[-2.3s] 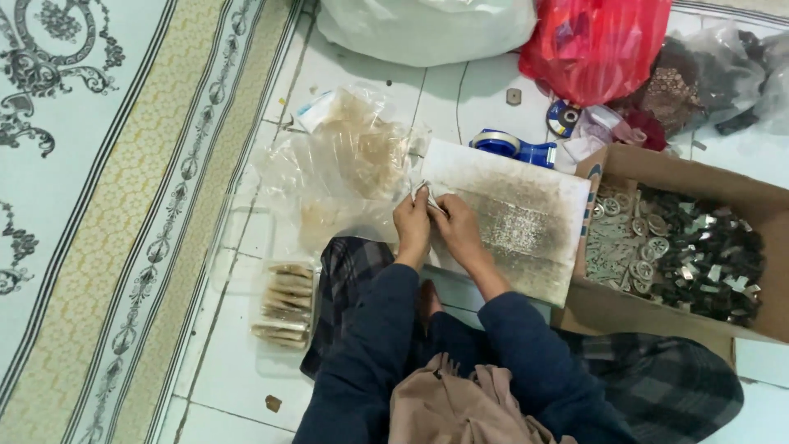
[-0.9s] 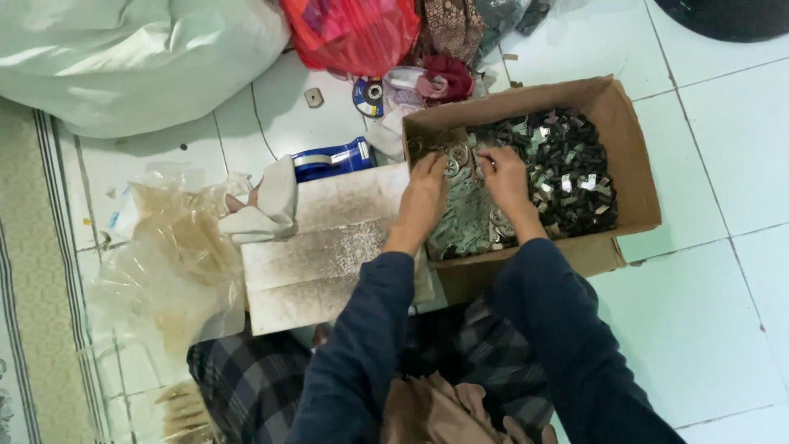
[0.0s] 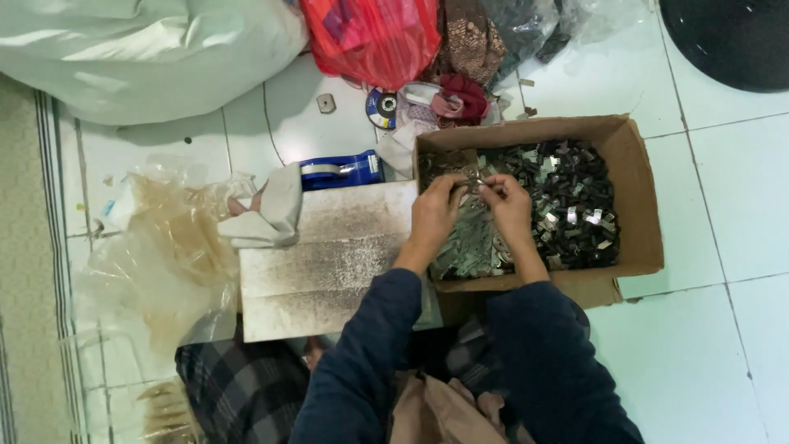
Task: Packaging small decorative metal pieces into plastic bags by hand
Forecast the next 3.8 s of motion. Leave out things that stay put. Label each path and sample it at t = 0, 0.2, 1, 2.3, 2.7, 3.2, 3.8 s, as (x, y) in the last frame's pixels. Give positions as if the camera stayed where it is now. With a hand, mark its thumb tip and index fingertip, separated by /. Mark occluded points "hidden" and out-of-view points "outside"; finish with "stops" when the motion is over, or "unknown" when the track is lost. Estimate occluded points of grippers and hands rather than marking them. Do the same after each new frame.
round silver metal ornament: (464, 184) (398, 213) (343, 247) stops
round silver metal ornament: (478, 183) (449, 201) (360, 245) stops
round silver metal ornament: hidden hidden hidden (445, 209) (347, 266) (338, 264) (338, 264)
round silver metal ornament: hidden hidden hidden (478, 206) (376, 262) (370, 262) (362, 262)
left hand: (462, 189)/(463, 183) (383, 220)/(387, 208) (426, 217)/(435, 205) (428, 223)/(434, 207) (325, 286)/(330, 266) (382, 249)/(390, 238) (444, 185)/(446, 193)
right hand: (480, 187)/(484, 183) (456, 203)/(456, 195) (467, 188)/(461, 181) (482, 213)/(487, 198) (374, 273)/(370, 258) (438, 224)/(431, 215) (454, 210)/(455, 195)

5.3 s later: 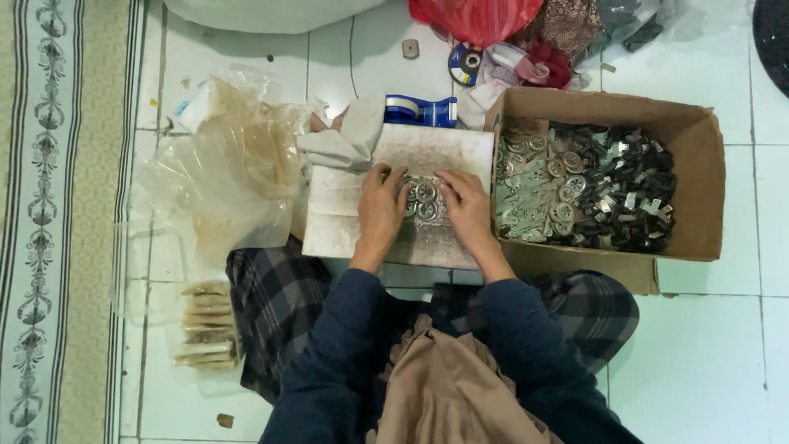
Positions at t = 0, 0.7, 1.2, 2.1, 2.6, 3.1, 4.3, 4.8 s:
round silver metal ornament: hidden hidden hidden (450, 178) (397, 200) (404, 203) (404, 203) hidden
round silver metal ornament: hidden hidden hidden (501, 174) (419, 202) (425, 203) (425, 203) hidden
round silver metal ornament: hidden hidden hidden hidden hidden hidden (560, 168) (419, 209)
left hand: (409, 185)/(404, 170) (507, 161)/(506, 164) (500, 153)/(500, 157) (449, 181)/(448, 168) (398, 203)/(397, 191) (507, 173)/(520, 166) (556, 168)/(561, 160) (416, 209)/(416, 201)
right hand: (440, 185)/(435, 172) (522, 160)/(521, 166) (531, 169)/(529, 163) (514, 175)/(514, 168) (429, 202)/(427, 192) (549, 172)/(548, 163) (560, 184)/(566, 181) (561, 180)/(564, 177)

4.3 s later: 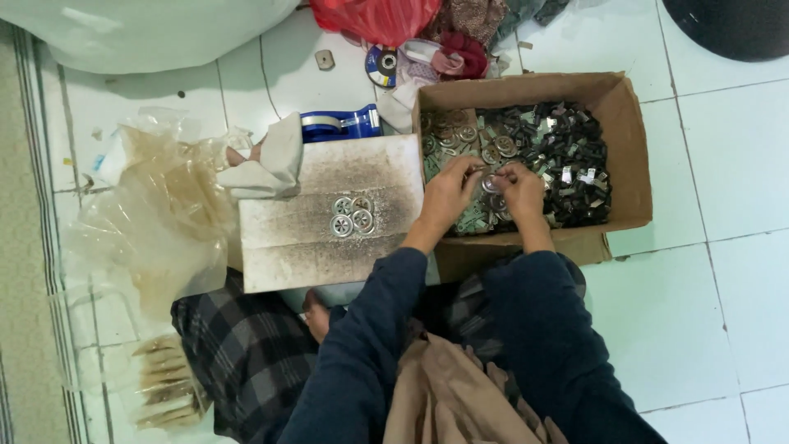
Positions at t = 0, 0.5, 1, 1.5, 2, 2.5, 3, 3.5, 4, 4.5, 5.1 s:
small clear plastic bag: hidden hidden hidden hidden (162, 296) (219, 292) (246, 297) (292, 280) (257, 262) (259, 258) (274, 267)
round silver metal ornament: (476, 173) (344, 238) (320, 250) (313, 253) (307, 256) hidden hidden hidden hidden hidden hidden
round silver metal ornament: (491, 184) (475, 185) (344, 250) (334, 254) (323, 259) hidden hidden hidden (361, 232) (348, 234) (293, 244)
left hand: (477, 171)/(480, 162) (347, 235)/(347, 226) (335, 250)/(332, 235) (267, 254)/(259, 234) (207, 273)/(207, 266) (253, 319)/(255, 309) (265, 325)/(248, 319) (265, 299)/(264, 281) (250, 263)/(254, 240) (258, 260)/(261, 238) (268, 255)/(271, 233)
right hand: (494, 180)/(500, 176) (489, 179)/(492, 175) (360, 237)/(363, 230) (304, 241)/(304, 235) (238, 277)/(235, 268) (275, 305)/(260, 267) (314, 284)/(313, 276) (342, 260)/(341, 253) (350, 244)/(352, 225) (333, 246)/(337, 227) (285, 250)/(289, 234)

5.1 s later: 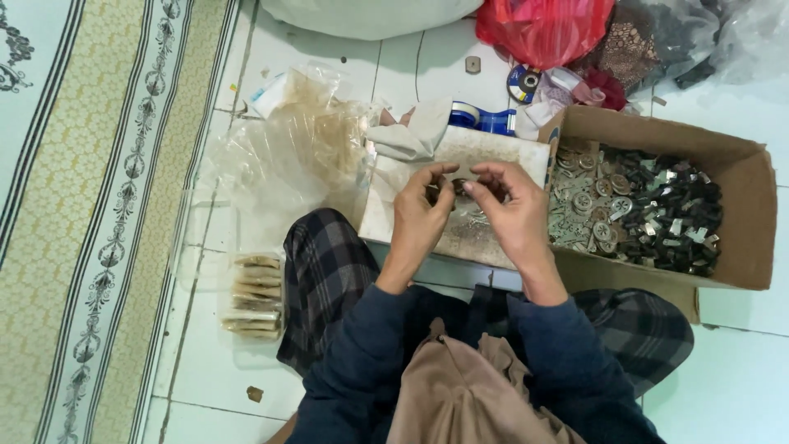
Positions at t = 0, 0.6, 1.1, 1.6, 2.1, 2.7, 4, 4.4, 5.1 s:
small clear plastic bag: (446, 197) (455, 191) (448, 178) (446, 185) (452, 185) (473, 181) (476, 187) (454, 185) (462, 180)
left hand: (445, 186)/(454, 167) (439, 174)/(454, 152) (423, 168)/(443, 149) (425, 172)/(442, 152) (430, 176)/(444, 152) (457, 170)/(470, 142) (445, 181)/(455, 149) (426, 178)/(438, 142) (437, 176)/(446, 146)
right hand: (463, 185)/(473, 171) (477, 185)/(477, 174) (460, 198)/(468, 183) (457, 196)/(468, 179) (485, 184)/(492, 181) (470, 159)/(483, 146) (496, 160)/(501, 146) (484, 205)/(486, 180) (491, 165)/(506, 150)

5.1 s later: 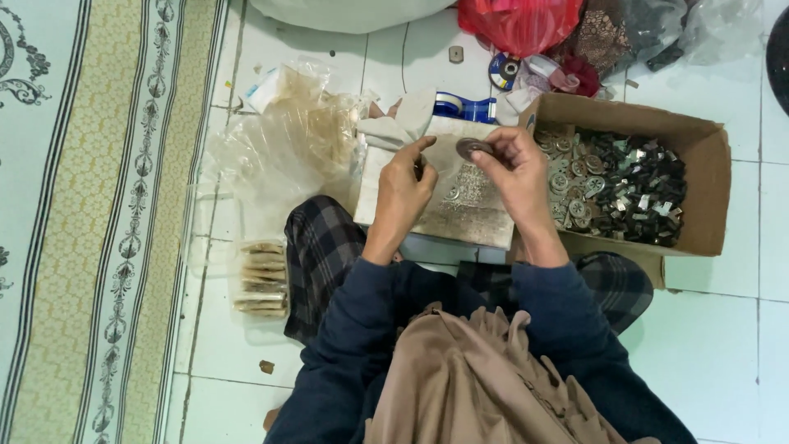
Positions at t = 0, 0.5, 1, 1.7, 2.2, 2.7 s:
left hand: (423, 165)/(430, 138) (418, 162)/(425, 130) (423, 162)/(429, 134) (426, 163)/(428, 132) (407, 161)/(408, 142) (405, 181)/(409, 166)
right hand: (472, 153)/(484, 139) (453, 198)/(456, 178) (485, 155)/(493, 141) (410, 201)/(429, 166) (462, 167)/(468, 189) (464, 175)/(464, 177)

